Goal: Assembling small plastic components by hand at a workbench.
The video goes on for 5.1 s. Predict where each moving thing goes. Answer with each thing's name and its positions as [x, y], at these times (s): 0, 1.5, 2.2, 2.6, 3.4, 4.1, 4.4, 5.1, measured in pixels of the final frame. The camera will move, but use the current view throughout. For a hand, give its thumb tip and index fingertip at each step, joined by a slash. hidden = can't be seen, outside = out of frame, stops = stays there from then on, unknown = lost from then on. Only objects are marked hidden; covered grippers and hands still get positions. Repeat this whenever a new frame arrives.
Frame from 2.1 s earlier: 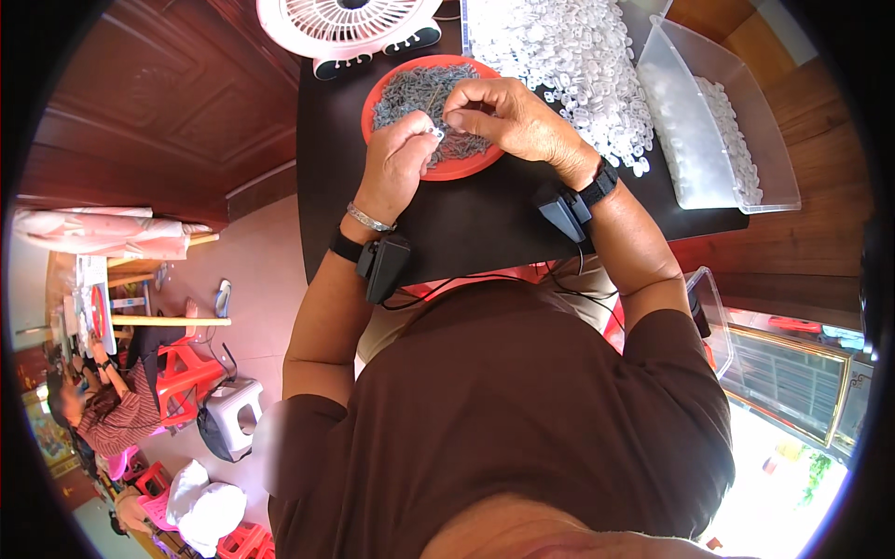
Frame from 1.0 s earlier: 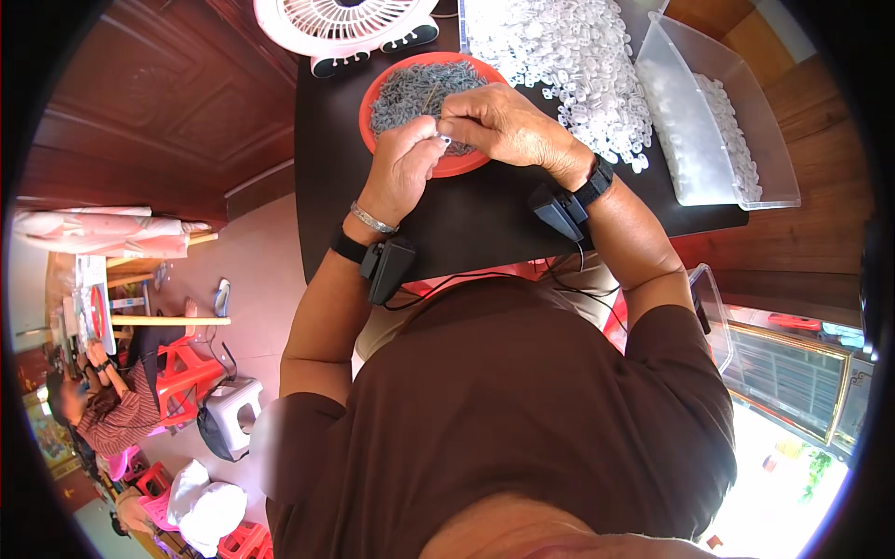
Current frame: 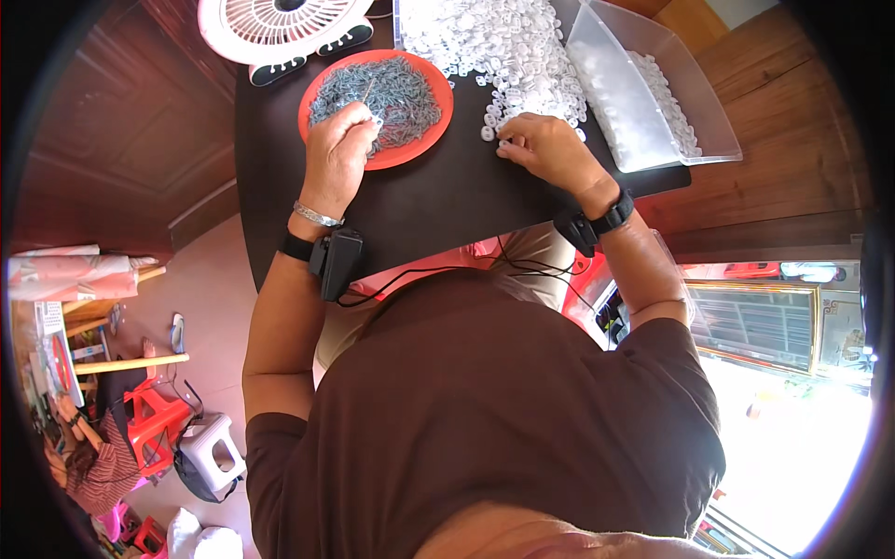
white oval plastic shell: [505, 143] [372, 97] [367, 118] [376, 105] [373, 108] [372, 112] [371, 115] [377, 123]
left hand: [371, 123]/[371, 136] [357, 119]/[361, 135] [351, 117]/[360, 134] [364, 122]/[363, 143] [368, 124]/[367, 145] [364, 119]/[376, 128] stops
right hand: [507, 148]/[507, 137] [385, 93]/[377, 89] [379, 118]/[365, 113] [385, 101]/[374, 102] [387, 104]/[375, 104] [379, 132]/[369, 112] [377, 136]/[370, 115] [375, 132]/[370, 120]

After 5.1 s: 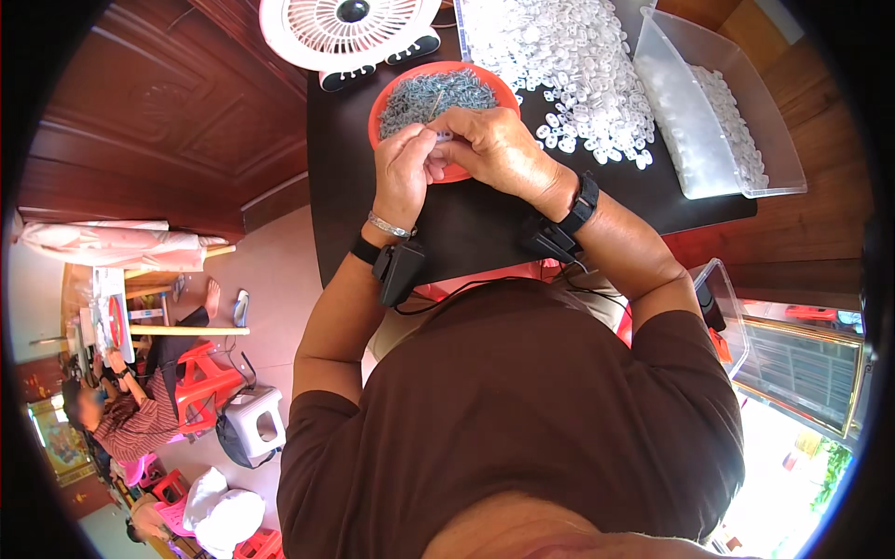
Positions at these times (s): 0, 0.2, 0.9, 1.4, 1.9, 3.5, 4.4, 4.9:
small white plastic insert: hidden hidden hidden hidden [462, 111] [438, 128] [453, 136] [437, 131]
left hand: [428, 132]/[444, 147] [430, 129]/[446, 144] [424, 120]/[434, 140] [426, 121]/[436, 138] [435, 122]/[451, 139] [437, 130]/[442, 147] [448, 138]/[449, 142] [434, 133]/[438, 149]
right hand: [441, 146]/[437, 134] [442, 143]/[439, 134] [631, 42]/[638, 25] [561, 114]/[561, 115] [476, 114]/[477, 108] [451, 99]/[468, 120] [439, 113]/[449, 137] [449, 117]/[453, 127]

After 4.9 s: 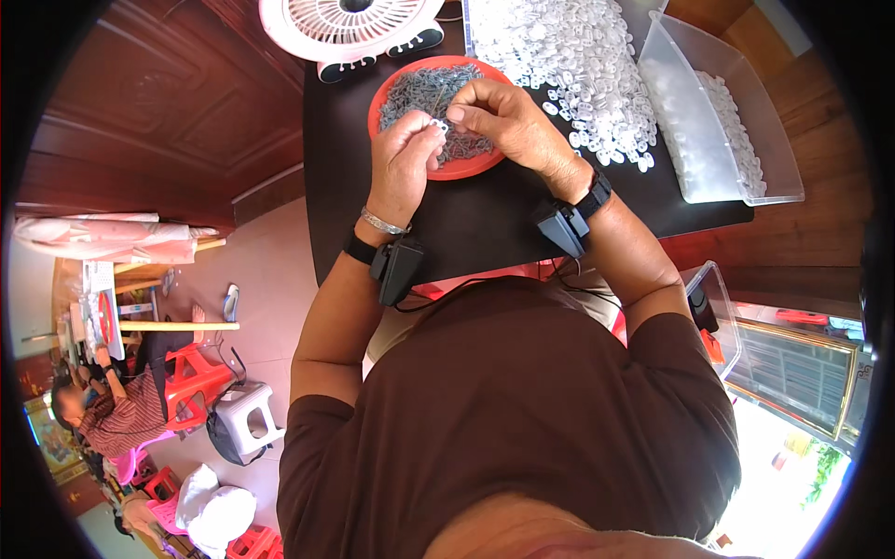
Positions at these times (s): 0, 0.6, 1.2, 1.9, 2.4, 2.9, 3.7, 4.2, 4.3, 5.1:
white oval plastic shell: hidden hidden hidden hidden hidden [577, 157] [482, 100] [444, 120] [443, 123] [457, 121]
left hand: [437, 129]/[440, 144] [439, 132]/[444, 148] [442, 135]/[446, 151] [429, 120]/[437, 134] [432, 122]/[437, 133] [431, 121]/[435, 133] [434, 119]/[445, 136] [420, 119]/[436, 134] stops
right hand: [453, 113]/[456, 122] [453, 115]/[449, 123] [452, 123]/[453, 125] [533, 60]/[532, 65] [594, 175]/[595, 163] [579, 165]/[589, 156] [493, 100]/[488, 92] [459, 123]/[449, 114] [458, 126]/[448, 118] [461, 112]/[448, 113]

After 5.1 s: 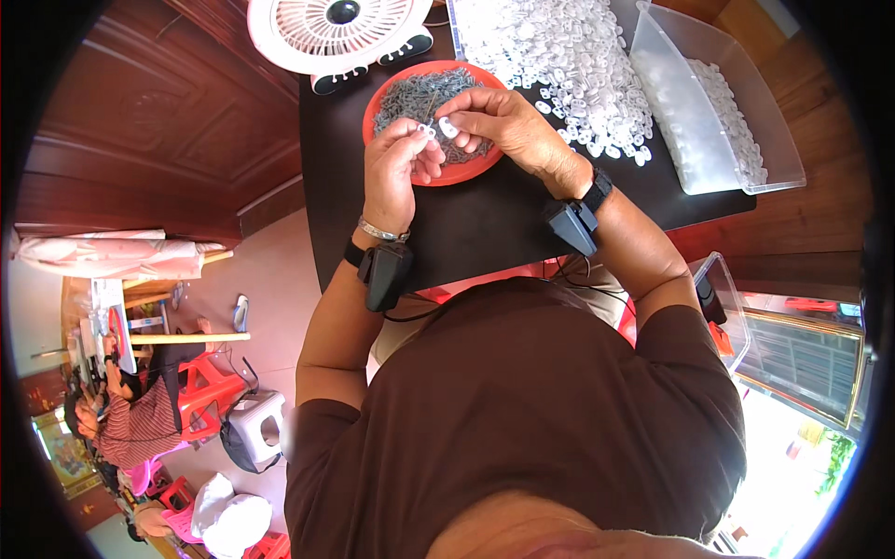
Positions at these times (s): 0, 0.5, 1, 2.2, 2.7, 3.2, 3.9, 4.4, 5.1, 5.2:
small white plastic insert: [427, 131] [435, 138] [430, 138] [439, 134] [432, 133] [437, 139] [446, 143] [441, 135] hidden hidden
left hand: [417, 133]/[429, 145] [425, 137]/[435, 153] [417, 136]/[426, 154] [431, 137]/[441, 147] [423, 133]/[441, 140] [425, 132]/[443, 139] [429, 138]/[446, 155] [427, 130]/[442, 140] [420, 127]/[432, 145] [420, 126]/[432, 144]
right hand: [452, 118]/[441, 119] [455, 118]/[441, 117] [452, 139]/[433, 130] [449, 123]/[445, 119] [442, 149]/[437, 130] [435, 157]/[432, 128] [441, 157]/[437, 140] [440, 155]/[433, 130] [616, 58]/[621, 46] [576, 104]/[576, 95]

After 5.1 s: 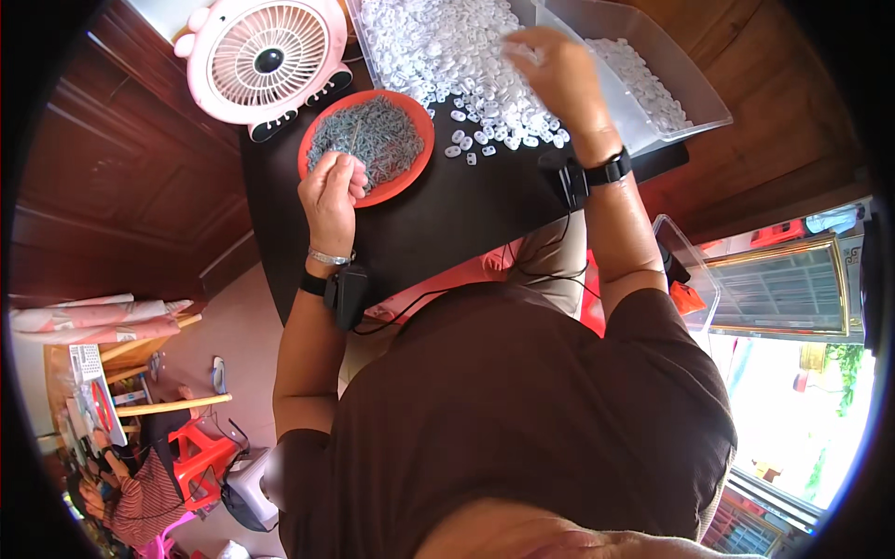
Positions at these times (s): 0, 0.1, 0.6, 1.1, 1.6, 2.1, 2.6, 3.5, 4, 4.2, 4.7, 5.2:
right hand: [513, 53]/[516, 41] [487, 105]/[487, 97] [491, 148]/[491, 142] [486, 148]/[485, 141] [483, 149]/[478, 140] [482, 146]/[479, 138] [473, 137]/[473, 129] [371, 153]/[372, 154] [388, 160]/[388, 153] [382, 152]/[388, 148] [377, 144]/[377, 143] [376, 153]/[377, 154]

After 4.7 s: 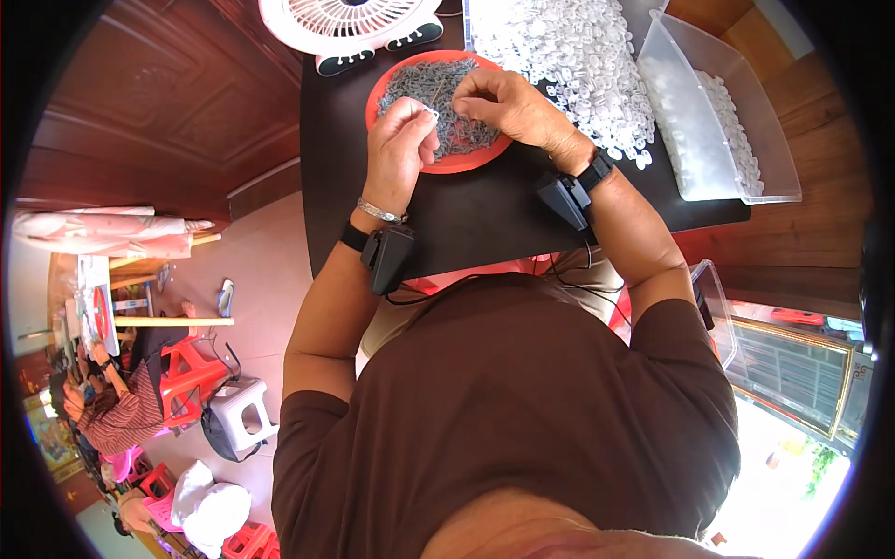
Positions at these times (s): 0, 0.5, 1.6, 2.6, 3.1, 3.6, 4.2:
small white plastic insert: [432, 113] [444, 119] [432, 118] [442, 121] [437, 119] [452, 128] [445, 122]
left hand: [428, 113]/[434, 125] [439, 117]/[442, 123] [426, 116]/[432, 120] [436, 121]/[442, 130] [431, 118]/[437, 129] [445, 128]/[443, 131] [440, 123]/[444, 130]
right hand: [459, 108]/[459, 107] [457, 118]/[457, 119] [457, 108]/[458, 108] [443, 115]/[453, 134] [447, 112]/[453, 125] [447, 109]/[461, 129] [447, 118]/[452, 131]

